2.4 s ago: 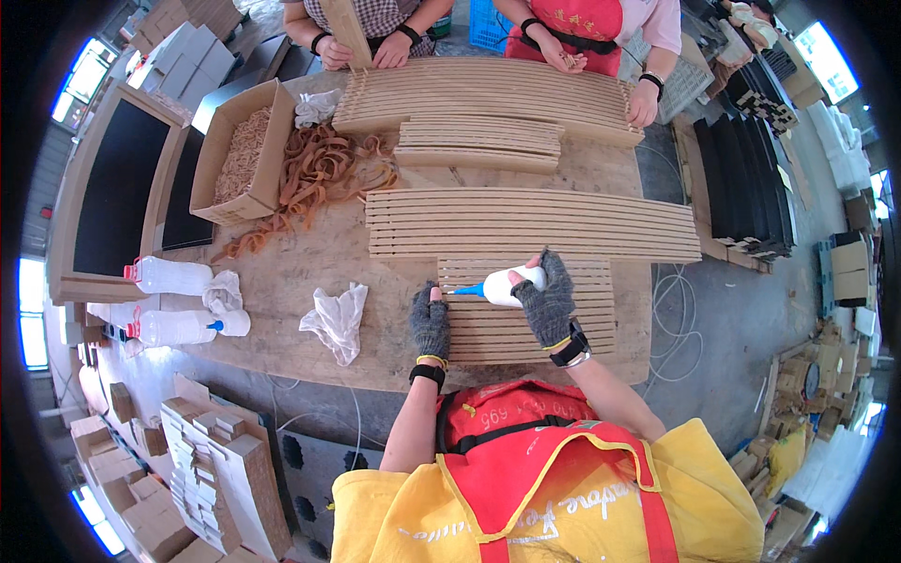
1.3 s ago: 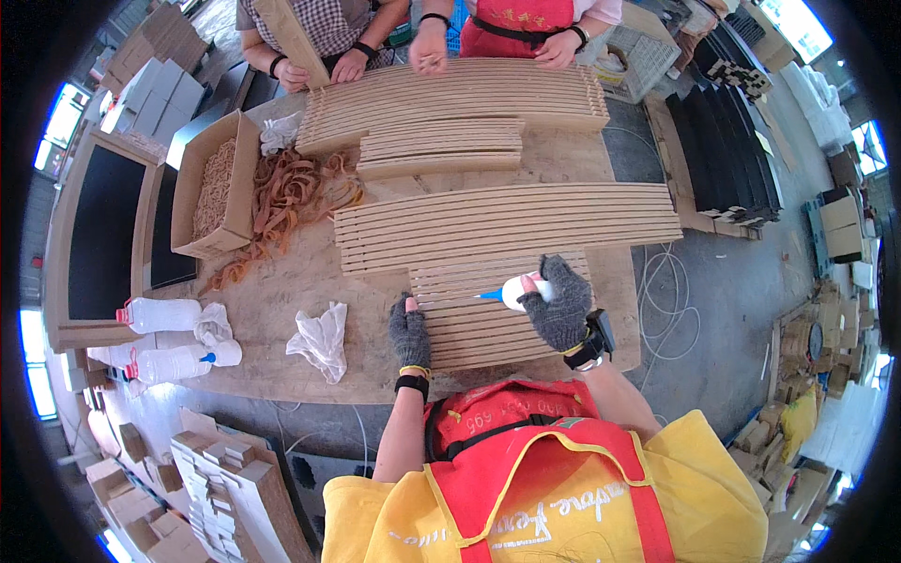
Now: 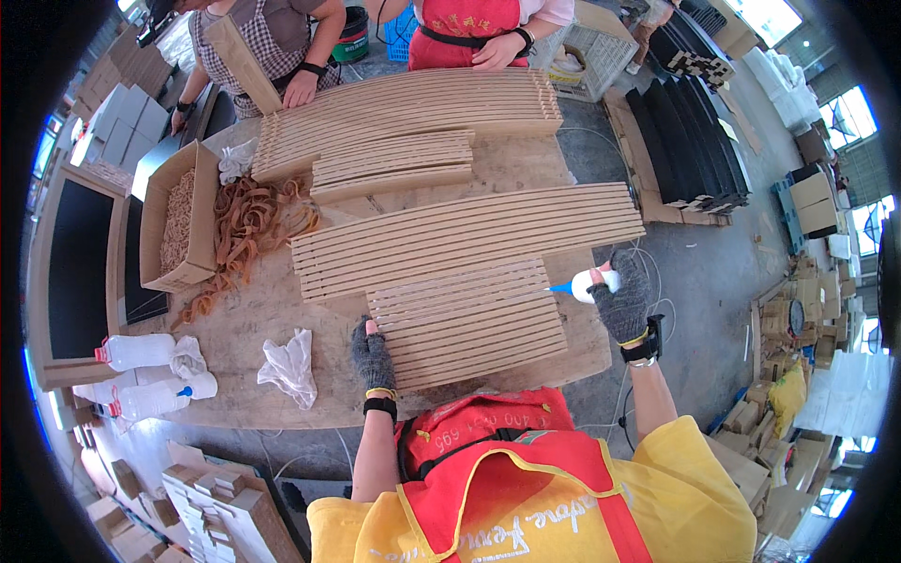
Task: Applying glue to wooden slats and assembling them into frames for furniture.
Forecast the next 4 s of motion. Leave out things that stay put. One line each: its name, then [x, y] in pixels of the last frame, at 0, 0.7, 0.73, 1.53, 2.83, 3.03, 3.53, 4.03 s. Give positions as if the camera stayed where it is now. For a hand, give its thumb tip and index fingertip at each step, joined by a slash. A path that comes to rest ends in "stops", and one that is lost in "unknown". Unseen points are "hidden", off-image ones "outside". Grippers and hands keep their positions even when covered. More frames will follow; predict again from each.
white glue bottle with blue nozzle: [591, 286] [598, 295] [596, 293] [438, 316] [501, 315] [518, 312] [571, 297] [595, 287]
left hand: [368, 323]/[372, 320] [363, 333]/[374, 337] [363, 334]/[374, 339] [377, 334]/[382, 334] [374, 334]/[382, 342] stops
right hand: [593, 273]/[605, 268] [620, 278]/[610, 276] [620, 278]/[609, 275] [438, 310]/[458, 297] [500, 301]/[517, 291] [520, 297]/[536, 289] [571, 287]/[584, 275] [597, 276]/[610, 267]

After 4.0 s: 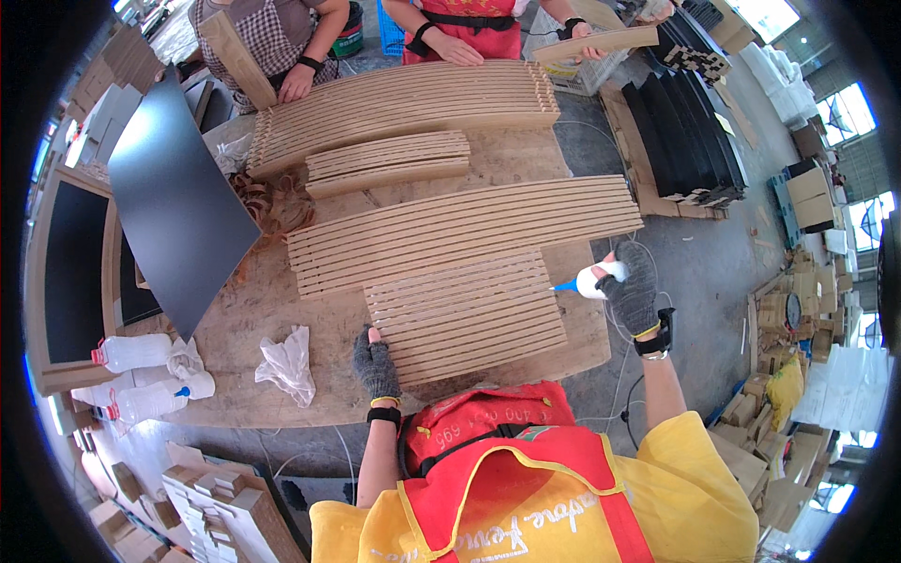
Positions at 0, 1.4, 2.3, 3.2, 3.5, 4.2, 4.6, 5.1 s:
white glue bottle with blue nozzle: [597, 280] [443, 320] [425, 333] [512, 316] [540, 310] [588, 298] [598, 290] [613, 298]
right hand: [599, 269]/[611, 260] [440, 320]/[459, 300] [420, 341]/[428, 313] [510, 315]/[523, 296] [542, 307]/[557, 296] [589, 293]/[604, 277] [604, 283]/[617, 270] [626, 285]/[624, 281]

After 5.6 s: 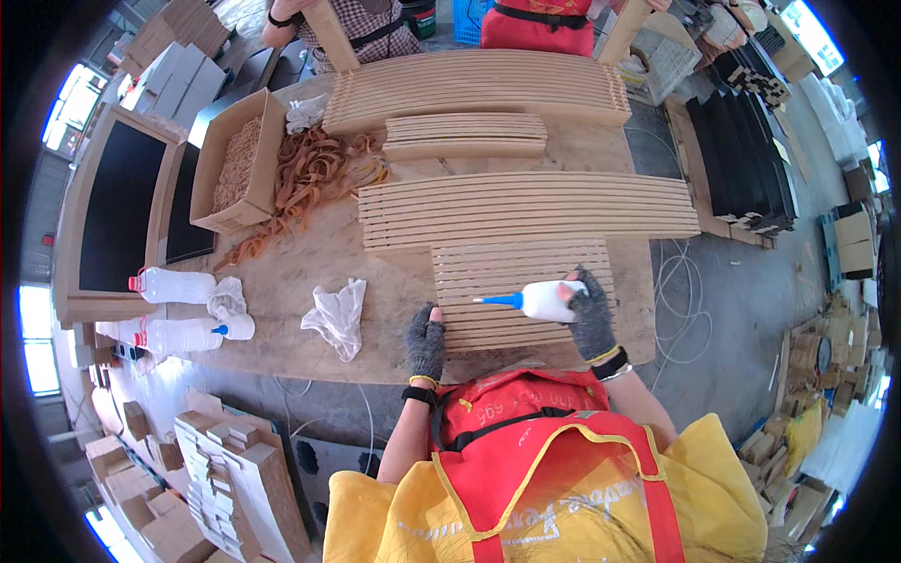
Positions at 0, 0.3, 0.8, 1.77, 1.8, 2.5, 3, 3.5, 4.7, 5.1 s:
white glue bottle with blue nozzle: [546, 300] [511, 303] [490, 310] [558, 308] [561, 308] [631, 299] [652, 294] [659, 306] [493, 316] [496, 315]
right hand: [563, 288]/[570, 283] [519, 291]/[533, 288] [492, 308]/[511, 295] [560, 303]/[571, 290] [564, 303]/[576, 291] [636, 293]/[648, 279] [656, 287]/[670, 279] [679, 292]/[669, 289] [496, 314]/[512, 301] [495, 312]/[506, 295]

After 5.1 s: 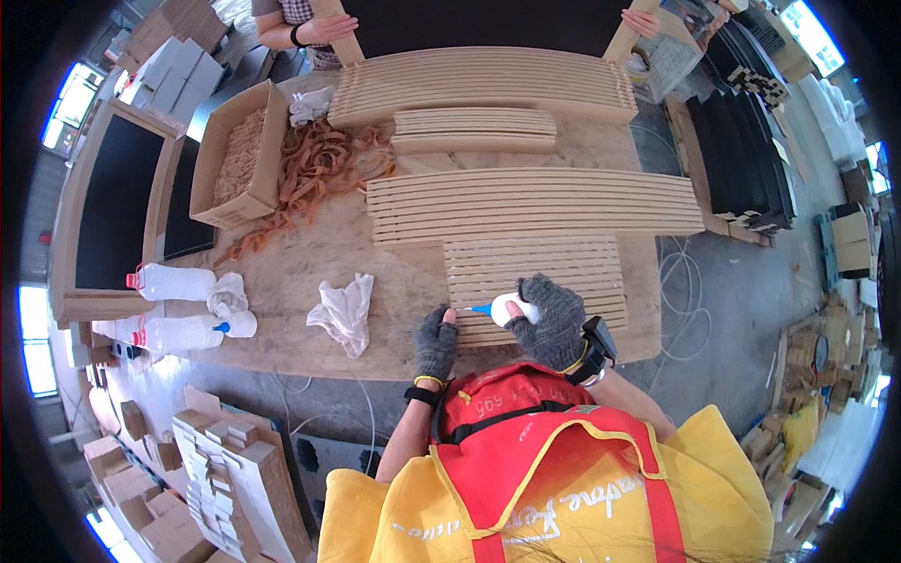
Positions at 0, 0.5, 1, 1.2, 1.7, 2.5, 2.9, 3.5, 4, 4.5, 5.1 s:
white glue bottle with blue nozzle: [510, 310] [548, 308] [573, 307] [589, 304] [627, 302] [661, 291] [676, 300] [621, 293] [522, 319] [509, 321] [555, 318]
right hand: [509, 307]/[520, 290] [553, 303]/[564, 288] [579, 302]/[588, 292] [594, 299]/[602, 286] [635, 294]/[643, 283] [665, 289]/[676, 270] [691, 290]/[688, 289] [647, 295]/[621, 283] [524, 321]/[546, 302] [505, 331]/[518, 303] [556, 320]/[573, 300]

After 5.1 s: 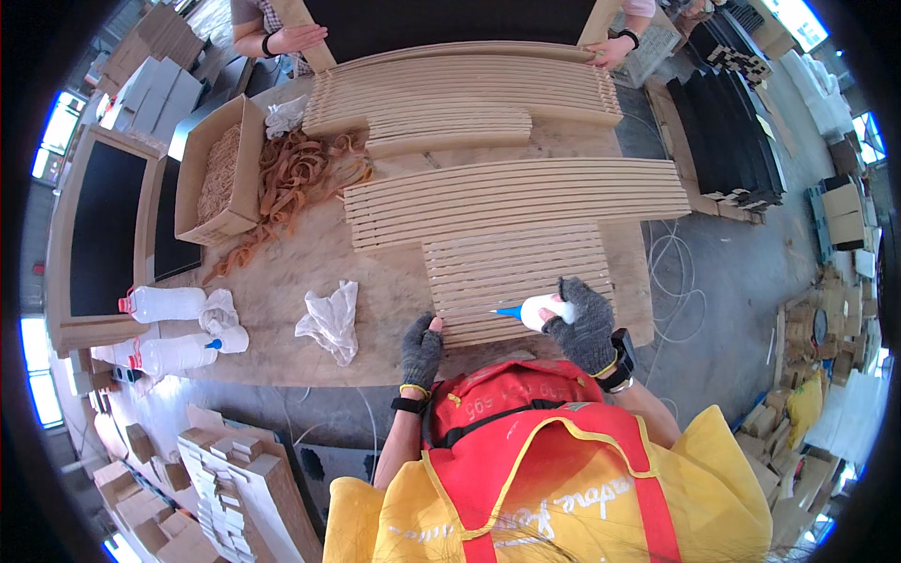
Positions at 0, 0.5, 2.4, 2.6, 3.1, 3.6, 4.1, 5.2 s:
white glue bottle with blue nozzle: [542, 312] [593, 303] [663, 309] [640, 311] [519, 320] [498, 328] [522, 324] [631, 309]
right hand: [542, 314]/[558, 292] [595, 305]/[611, 281] [680, 301]/[677, 294] [662, 300]/[643, 291] [519, 326]/[535, 302] [498, 339]/[510, 312] [521, 336]/[528, 304] [630, 312]/[644, 288]

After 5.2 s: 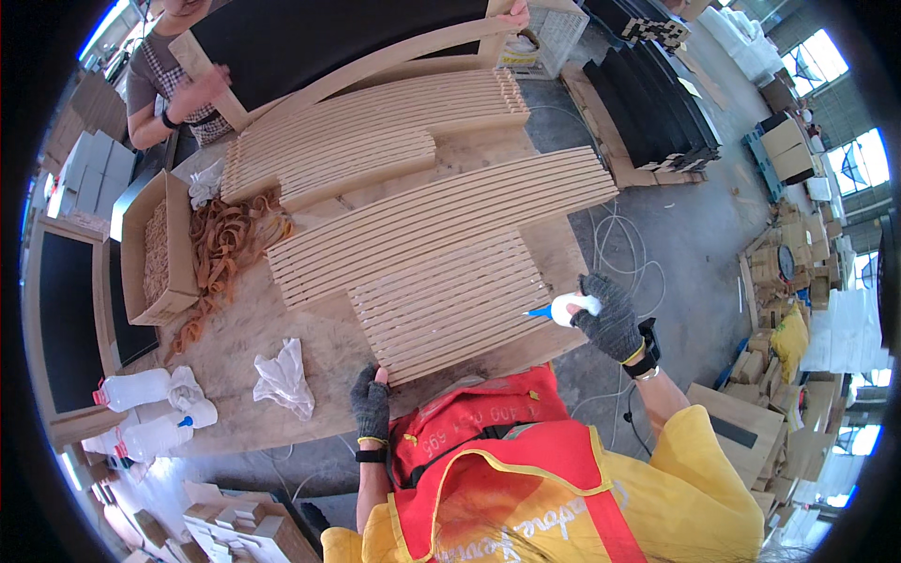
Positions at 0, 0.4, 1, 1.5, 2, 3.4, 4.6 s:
white glue bottle with blue nozzle: [570, 308] [591, 297] [590, 305] [467, 356] [447, 365] [464, 345] [584, 300]
right hand: [570, 311]/[580, 283] [593, 300]/[604, 271] [604, 296]/[596, 282] [471, 359]/[479, 336] [451, 372]/[460, 346] [456, 349]/[464, 316] [588, 297]/[600, 273]

